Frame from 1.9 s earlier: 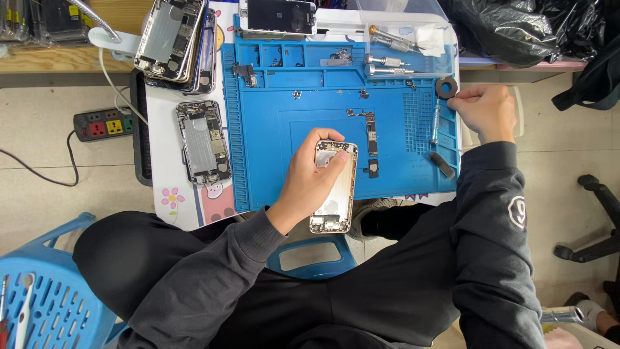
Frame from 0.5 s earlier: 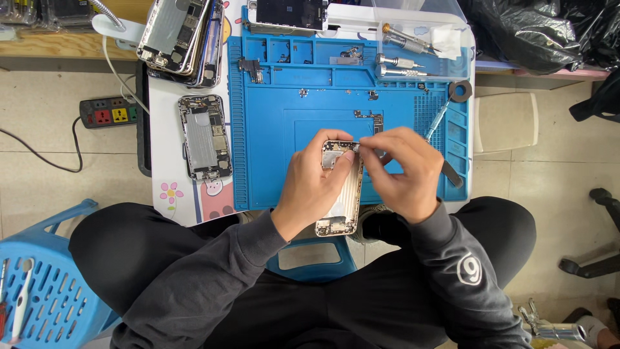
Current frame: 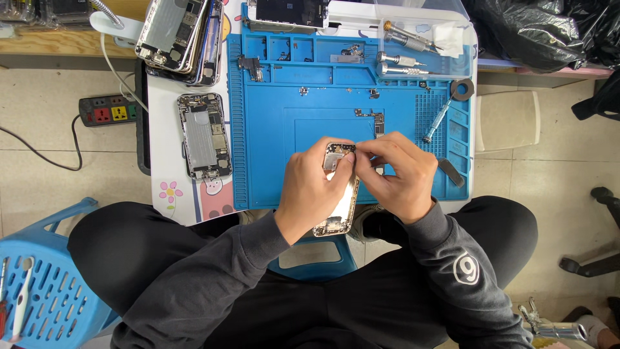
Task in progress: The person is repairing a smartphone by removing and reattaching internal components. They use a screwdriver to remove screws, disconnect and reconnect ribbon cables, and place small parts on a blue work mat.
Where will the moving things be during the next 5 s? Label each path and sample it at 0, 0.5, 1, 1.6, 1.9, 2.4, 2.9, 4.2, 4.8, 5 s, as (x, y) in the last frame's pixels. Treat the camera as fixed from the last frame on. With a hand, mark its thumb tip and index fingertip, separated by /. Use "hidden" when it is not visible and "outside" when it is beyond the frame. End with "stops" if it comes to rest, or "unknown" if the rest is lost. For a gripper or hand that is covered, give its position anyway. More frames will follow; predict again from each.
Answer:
gold phone back housing: (337, 190) (334, 189) (327, 189) (325, 191) (326, 188) (325, 189) (325, 191) (330, 188) (337, 182) (337, 183)
left hand: (348, 158)/(354, 147) (348, 157)/(354, 149) (347, 159)/(350, 155) (349, 161)/(350, 158) (345, 157)/(350, 151) (347, 161)/(349, 158) (344, 162)/(347, 161) (345, 162)/(354, 150) (347, 155)/(346, 137) (353, 150)/(353, 140)
right hand: (359, 148)/(356, 149) (358, 147)/(355, 150) (360, 152)/(354, 153) (361, 155)/(352, 156) (355, 149)/(349, 152) (360, 155)/(353, 155) (360, 155)/(351, 157) (366, 145)/(361, 146) (367, 137)/(364, 134) (368, 138)/(366, 133)

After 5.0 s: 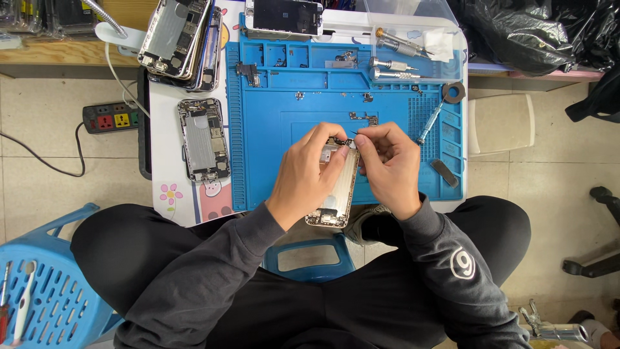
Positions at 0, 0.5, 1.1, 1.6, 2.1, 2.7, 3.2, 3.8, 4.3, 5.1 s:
gold phone back housing: (332, 182) (335, 181) (358, 157) (358, 154) (357, 155) (358, 155) (359, 157) (337, 182) (330, 181) (329, 183)
tiny dark metal bracket: hidden (345, 143) hidden hidden hidden hidden hidden (274, 73) stops
left hand: (346, 150)/(346, 140) (338, 146)/(337, 149) (276, 77)/(281, 75) (272, 81)/(276, 76) (281, 77)/(283, 76) (282, 69)/(281, 72) (318, 79)/(318, 82) (344, 154)/(349, 135) (333, 149)/(337, 136) (337, 151)/(344, 136)
right hand: (361, 138)/(359, 134) (362, 138)/(360, 133) (397, 117)/(395, 113) (397, 115)/(394, 111) (395, 116)/(394, 112) (395, 116)/(392, 112) (395, 116)/(393, 113) (367, 133)/(363, 128) (358, 145)/(355, 143) (357, 144)/(358, 143)

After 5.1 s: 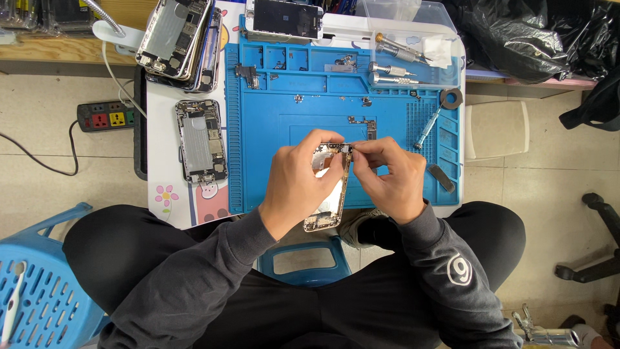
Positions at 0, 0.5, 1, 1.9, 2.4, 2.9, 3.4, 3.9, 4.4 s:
gold phone back housing: (327, 187) (324, 188) (322, 188) (321, 193) (319, 195) (319, 194) (318, 190) (318, 196) (318, 190)
small square metal phone component: (345, 149) (345, 151) hidden hidden (346, 163) (346, 163) (343, 158) (347, 166) (343, 157)
left hand: (336, 155)/(343, 141) (341, 159)/(345, 143) (340, 157)/(344, 141) (340, 163)/(346, 150) (344, 169)/(347, 157) (345, 167)/(347, 155) (344, 163)/(343, 151) (345, 171)/(348, 158) (343, 163)/(344, 146)

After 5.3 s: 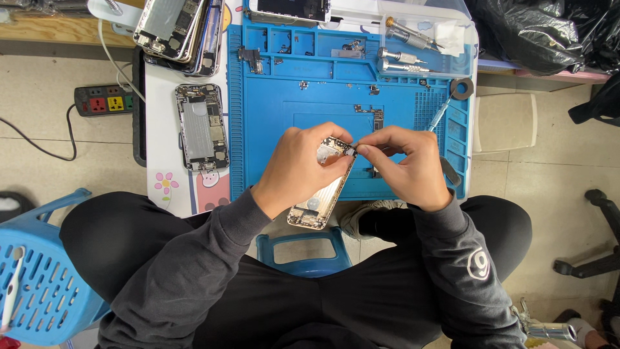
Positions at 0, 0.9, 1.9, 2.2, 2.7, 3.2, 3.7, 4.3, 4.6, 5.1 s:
gold phone back housing: (321, 183) (322, 182) (320, 183) (325, 179) (327, 175) (326, 172) (332, 174) (341, 170) (352, 161) (361, 154)
small square metal phone component: (350, 151) (350, 149) (352, 153) (352, 143) (351, 133) (351, 129) (353, 130) (327, 107) (309, 90) (288, 58)
left hand: (348, 156)/(352, 142) (346, 155)/(349, 139) (345, 158)/(353, 142) (348, 147)/(357, 133) (350, 138)/(355, 128) (347, 130)/(354, 124) (348, 129)/(354, 128) (325, 103)/(335, 101) (306, 85)/(314, 87) (291, 60)/(288, 51)
right hand: (364, 146)/(358, 145) (362, 146)/(358, 142) (361, 149)/(357, 147) (371, 133)/(366, 133) (378, 122)/(375, 119) (374, 131)/(358, 129) (355, 143)/(357, 171) (362, 135)/(366, 168) (376, 130)/(378, 161) (389, 124)/(390, 158)

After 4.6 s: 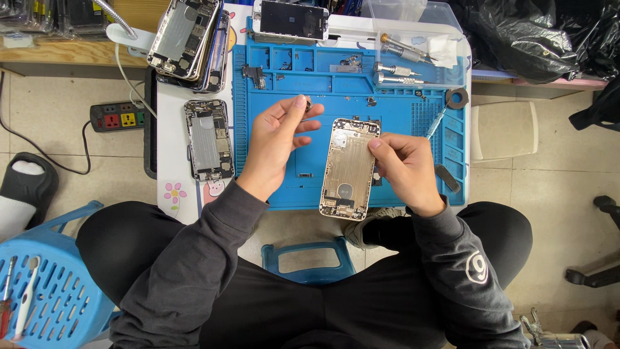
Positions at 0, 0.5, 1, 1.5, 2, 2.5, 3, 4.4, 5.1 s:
small square metal phone component: (307, 104) (288, 75) hidden hidden hidden hidden hidden (289, 86) (289, 86)
left hand: (303, 100)/(312, 101) (290, 77)/(287, 68) (287, 88)/(293, 79) (285, 89)/(292, 84) (293, 89)/(291, 83) (291, 87)/(288, 80) (295, 86)/(289, 82) (283, 84)/(287, 79) (272, 81)/(272, 68)
right hand: (371, 139)/(374, 169) (383, 134)/(385, 166) (381, 133)/(379, 163) (379, 135)/(377, 162) (378, 136)/(379, 164) (376, 137)/(379, 165) stops

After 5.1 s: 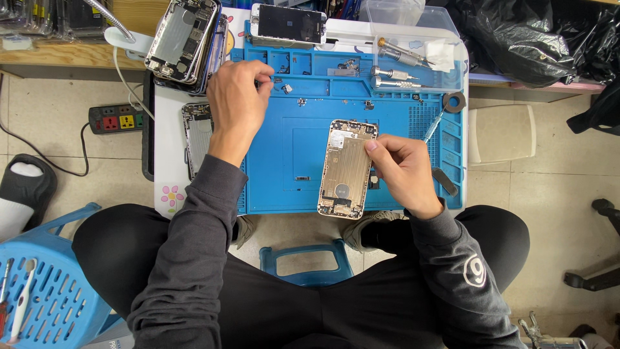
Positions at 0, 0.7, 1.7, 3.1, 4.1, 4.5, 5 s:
gold phone back housing: (347, 169) (348, 169) (319, 145) stops
small square metal phone component: (287, 88) (286, 89) (300, 103) (339, 136) (346, 142) stops
left hand: (269, 83)/(270, 70) (291, 92)/(284, 83) (295, 105)/(297, 105) (334, 145)/(340, 133) (346, 149)/(346, 134) stops
right hand: (370, 143)/(371, 168) (370, 142)/(371, 167) (338, 153)/(339, 168) (375, 135)/(363, 130) (357, 142)/(351, 147) stops

